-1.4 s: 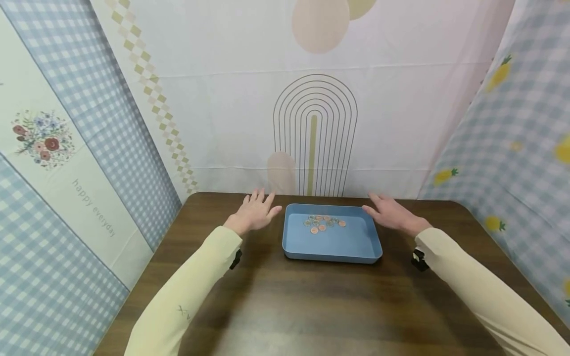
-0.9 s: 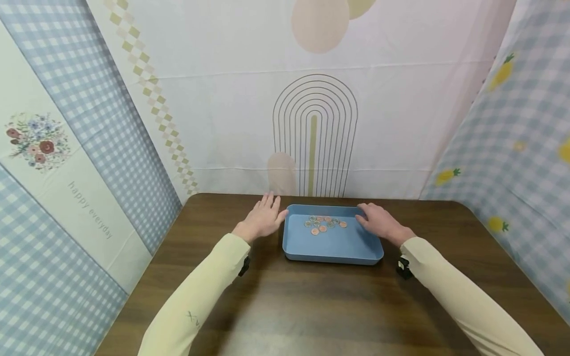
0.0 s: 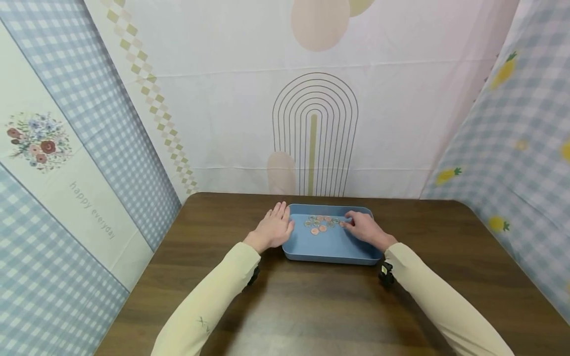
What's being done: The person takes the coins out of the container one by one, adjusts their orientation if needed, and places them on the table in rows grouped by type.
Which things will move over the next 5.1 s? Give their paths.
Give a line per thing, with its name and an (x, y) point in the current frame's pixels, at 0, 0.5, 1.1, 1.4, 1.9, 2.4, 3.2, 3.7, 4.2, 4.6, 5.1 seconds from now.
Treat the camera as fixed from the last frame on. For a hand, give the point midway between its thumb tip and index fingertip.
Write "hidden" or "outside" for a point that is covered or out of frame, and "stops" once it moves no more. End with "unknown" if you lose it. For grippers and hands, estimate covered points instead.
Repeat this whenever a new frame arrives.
copper coin: (343, 224) (343, 226) (343, 227) (343, 227) (351, 229) (350, 231) (329, 245) (314, 266) (307, 282) stops
right hand: (345, 221) (344, 225) (345, 227) (346, 227) (353, 228) (351, 230) (332, 246) (315, 265) (310, 279) (308, 280) (311, 274)

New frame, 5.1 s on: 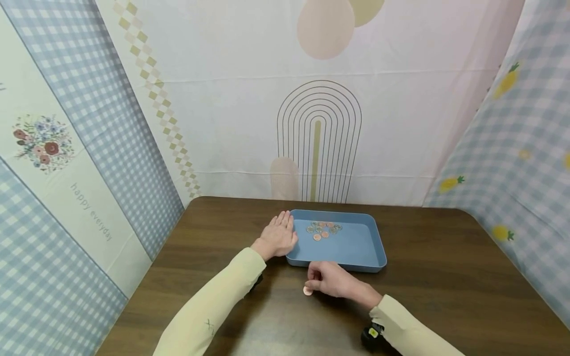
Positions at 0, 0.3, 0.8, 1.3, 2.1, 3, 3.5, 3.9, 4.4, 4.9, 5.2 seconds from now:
right hand: (310, 284) (315, 275) (316, 263) (321, 247) (326, 235) (325, 236) (326, 238) stops

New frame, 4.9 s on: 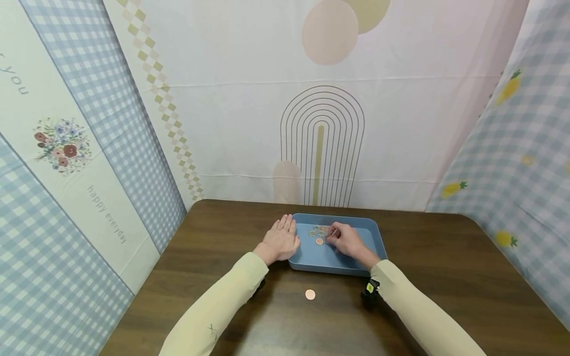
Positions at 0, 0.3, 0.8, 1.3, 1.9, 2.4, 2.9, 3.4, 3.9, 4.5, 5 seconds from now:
copper coin: (329, 239) (328, 240) (330, 242) (329, 253) (329, 276) (328, 287) (326, 294) (323, 298) (326, 292) stops
right hand: (329, 238) (329, 240) (333, 241) (332, 252) (333, 274) (331, 286) (328, 291) (326, 294) (325, 281) (325, 259) (325, 246)

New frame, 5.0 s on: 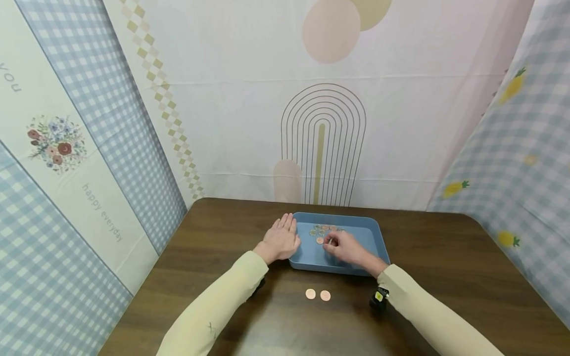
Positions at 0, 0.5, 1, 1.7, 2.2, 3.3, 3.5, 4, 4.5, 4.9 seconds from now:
copper coin: (320, 240) (320, 240) (320, 239) (322, 238) (323, 239) (331, 245) (333, 249) (337, 264) (346, 274) (352, 277)
right hand: (325, 246) (321, 240) (320, 240) (323, 239) (324, 238) (332, 245) (334, 248) (339, 263) (347, 274) (351, 277)

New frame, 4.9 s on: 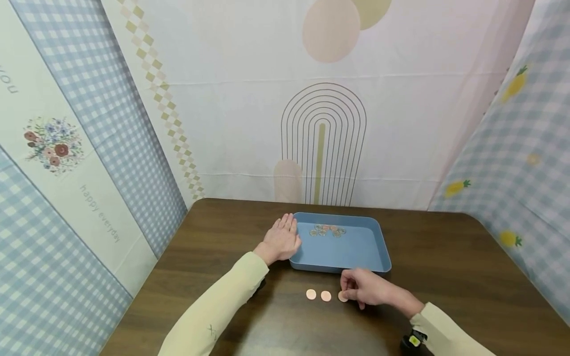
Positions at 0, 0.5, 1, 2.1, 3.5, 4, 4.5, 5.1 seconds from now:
copper coin: (343, 297) (344, 293) (338, 301) (351, 313) stops
copper coin: (333, 227) (333, 227) (333, 227) (333, 227) (333, 227) (348, 229) (346, 238) (346, 239)
right hand: (344, 295) (345, 292) (344, 296) (346, 252) (347, 230) (347, 230) (348, 237) (349, 240)

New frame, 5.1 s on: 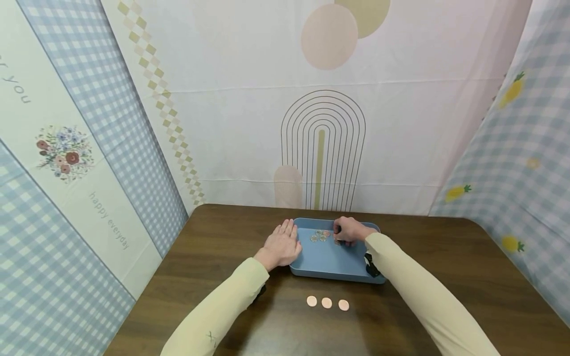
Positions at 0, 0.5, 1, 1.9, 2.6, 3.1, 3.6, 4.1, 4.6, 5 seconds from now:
copper coin: (336, 235) (335, 237) (339, 232) (343, 244) (350, 261) (356, 275) (359, 300) (359, 309) stops
right hand: (338, 237) (337, 236) (339, 232) (342, 243) (351, 260) (357, 276) (361, 299) (361, 305) (360, 308) (357, 295)

